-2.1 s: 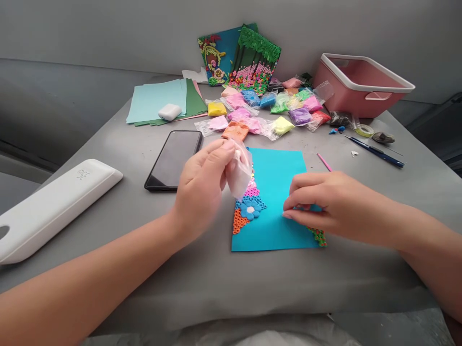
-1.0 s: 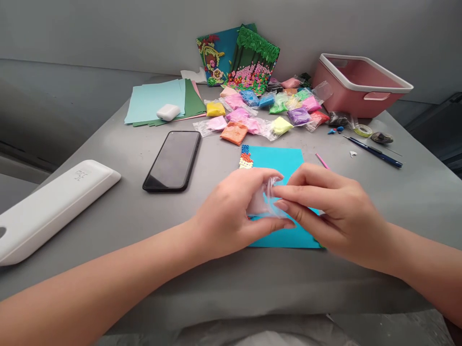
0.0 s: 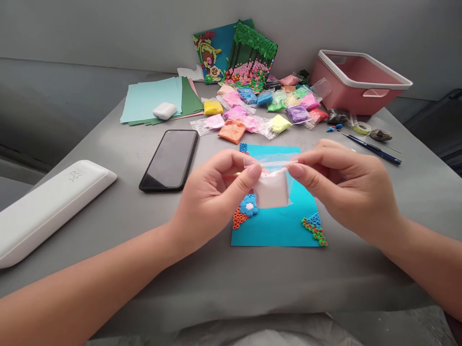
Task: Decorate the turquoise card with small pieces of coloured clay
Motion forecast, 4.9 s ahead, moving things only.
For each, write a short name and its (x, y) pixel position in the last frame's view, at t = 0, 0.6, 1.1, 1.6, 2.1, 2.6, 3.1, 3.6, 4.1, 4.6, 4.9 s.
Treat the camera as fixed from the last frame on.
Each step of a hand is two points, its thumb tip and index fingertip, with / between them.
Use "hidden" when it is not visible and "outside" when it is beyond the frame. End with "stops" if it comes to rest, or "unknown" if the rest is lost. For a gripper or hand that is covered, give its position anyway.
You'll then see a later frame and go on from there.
small clear bag of white clay: (272, 185) (275, 194) (274, 201) (302, 124) stops
turquoise card with clay decorations: (276, 199) (276, 199) (276, 199) (277, 194) (280, 188) (273, 186) stops
small piece of white clay: hidden hidden hidden hidden hidden (292, 165) (289, 183) (285, 195) (287, 200) hidden hidden
left hand: (264, 166)/(260, 177) (268, 173)/(265, 183) (272, 189)/(275, 192) (274, 210)/(268, 176) (288, 196)/(266, 165) (269, 162)/(265, 163) (269, 177)/(270, 176) (289, 194)/(277, 178) (292, 192)/(285, 173) (299, 209)/(285, 180) (296, 212)/(285, 179)
right hand: (287, 168)/(288, 174) (285, 179)/(286, 184) (279, 189)/(282, 198) (311, 116)/(321, 112) (300, 118)/(300, 130) (289, 162)/(281, 174) (291, 186)/(283, 185) (283, 201)/(277, 203) (290, 198)/(284, 201) (294, 202)/(286, 206) (287, 201)/(283, 205)

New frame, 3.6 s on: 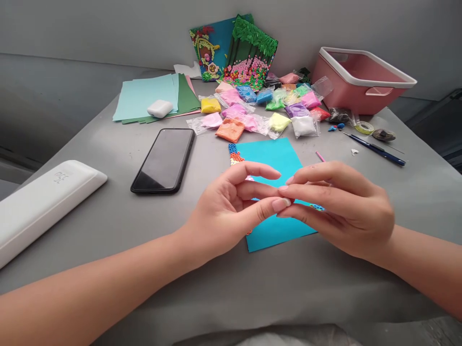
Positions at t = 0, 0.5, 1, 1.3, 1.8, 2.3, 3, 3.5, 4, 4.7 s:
small piece of white clay: (287, 200) (288, 206) hidden hidden hidden (273, 223) (278, 227) (285, 225) (282, 225) hidden
left hand: (291, 199)/(277, 181) (295, 198)/(286, 176) (303, 217)/(286, 183) (299, 219)/(286, 183) (302, 226)/(289, 182) (247, 152)/(249, 158) (261, 175)/(258, 175) (264, 180)/(261, 178) (264, 183)/(263, 181) (262, 186)/(264, 182)
right hand: (284, 206)/(277, 209) (292, 202)/(285, 207) (297, 207)/(287, 213) (289, 207)/(284, 211) (296, 207)/(286, 214) (279, 222)/(272, 225) (293, 222)/(278, 232) (298, 218)/(289, 231) (291, 220)/(284, 228) (290, 223)/(287, 230)

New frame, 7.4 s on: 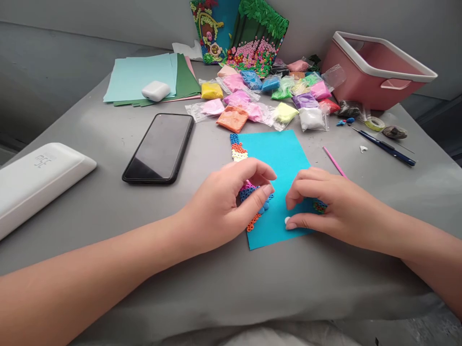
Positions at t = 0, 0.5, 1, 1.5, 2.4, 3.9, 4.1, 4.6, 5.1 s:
thin pink sculpting tool: (337, 165) (337, 165) (337, 165) (337, 165) (337, 165) (315, 191) (312, 192) (313, 192) (319, 190)
left hand: (270, 188)/(271, 185) (263, 214)/(280, 222) (261, 213)/(283, 223) (272, 225)/(291, 223) (274, 223)/(289, 220) (263, 227)/(283, 207) (264, 228)/(283, 213) stops
right hand: (286, 218)/(292, 213) (283, 227)/(284, 194) (281, 220)/(286, 196) (289, 206)/(293, 194) (283, 225)/(292, 201) (305, 203)/(307, 201) (302, 206)/(302, 203) (303, 204)/(303, 204) (307, 203)/(308, 204)

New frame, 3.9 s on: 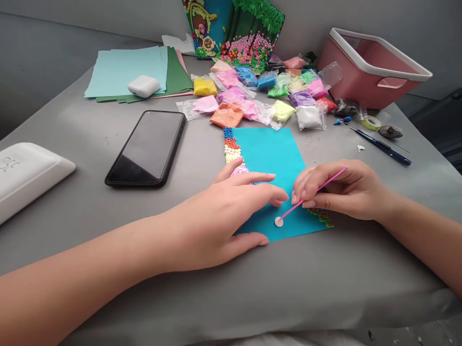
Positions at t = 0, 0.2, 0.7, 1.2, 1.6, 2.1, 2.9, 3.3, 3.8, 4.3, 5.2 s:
small piece of white clay: (279, 222) (279, 222) (279, 222) (279, 222) (279, 222) (279, 222) (279, 222) (279, 222) (279, 222) (279, 222) (281, 212)
thin pink sculpting tool: (314, 193) (312, 194) (312, 194) (319, 192) (317, 197) (318, 195) (317, 197) (317, 197) (321, 195) (315, 197) (313, 182)
left hand: (260, 231)/(281, 211) (261, 233)/(282, 217) (261, 233)/(281, 219) (262, 232)/(281, 220) (262, 231)/(281, 219) (261, 232)/(284, 224) (262, 233)/(280, 224) (263, 234)/(281, 225) (261, 233)/(281, 224) (262, 233)/(280, 226) (259, 230)/(282, 215)
right hand: (305, 206)/(307, 204) (301, 209)/(302, 207) (302, 207)/(302, 207) (307, 205)/(308, 207) (306, 207)/(305, 211) (306, 207)/(305, 211) (305, 208)/(304, 214) (306, 210)/(303, 214) (308, 208)/(307, 213) (303, 210)/(299, 211) (297, 192)/(300, 192)

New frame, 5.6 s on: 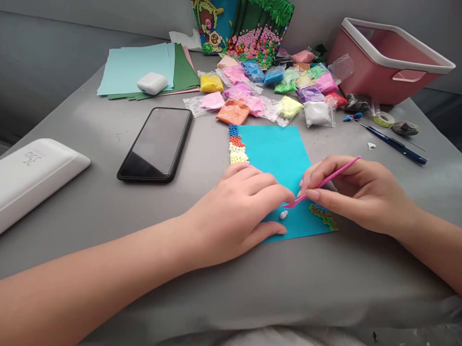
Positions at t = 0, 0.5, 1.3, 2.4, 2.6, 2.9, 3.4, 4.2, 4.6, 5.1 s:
small piece of white clay: (284, 215) (289, 212) (300, 204) hidden hidden hidden hidden (308, 188) (304, 200) (302, 204)
thin pink sculpting tool: (324, 182) (367, 132) (335, 166) stops
left hand: (282, 218)/(288, 207) (290, 200)/(279, 208) (299, 203)/(304, 216) (258, 149)/(267, 151) (262, 156)/(270, 159) (265, 159)/(270, 163) (265, 164)/(270, 168) (266, 167)/(271, 170) (266, 170)/(271, 172) (270, 193)/(279, 184)
right hand: (306, 194)/(312, 193) (341, 144)/(349, 137) (321, 201)/(318, 200) (309, 184)/(293, 190) (299, 181)/(288, 185) (304, 183)/(294, 189) (302, 200)/(299, 199) (310, 190)/(295, 193) (300, 205)/(297, 203) (299, 207)/(288, 211)

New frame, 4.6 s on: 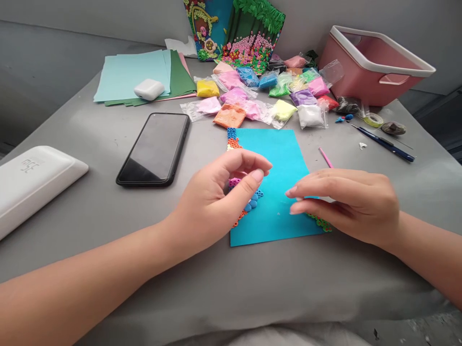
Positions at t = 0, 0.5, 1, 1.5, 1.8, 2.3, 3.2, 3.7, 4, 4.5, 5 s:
small piece of white clay: (300, 199) (298, 202) (298, 188) (296, 199) (298, 200) (297, 203) (279, 215) stops
left hand: (263, 171)/(267, 173) (267, 193)/(276, 184) (267, 198)/(273, 190) (274, 218)/(270, 174) (273, 216)/(265, 171) (273, 215)/(265, 171) (289, 254)/(264, 169) (287, 249)/(264, 169) unknown
right hand: (296, 203)/(293, 201) (295, 205)/(284, 210) (300, 192)/(289, 191) (297, 201)/(289, 202) (295, 203)/(290, 203) (299, 205)/(292, 206) (284, 221)/(278, 214) (295, 219)/(284, 216) (301, 229)/(286, 224) (297, 230)/(281, 221) (298, 229)/(279, 219)

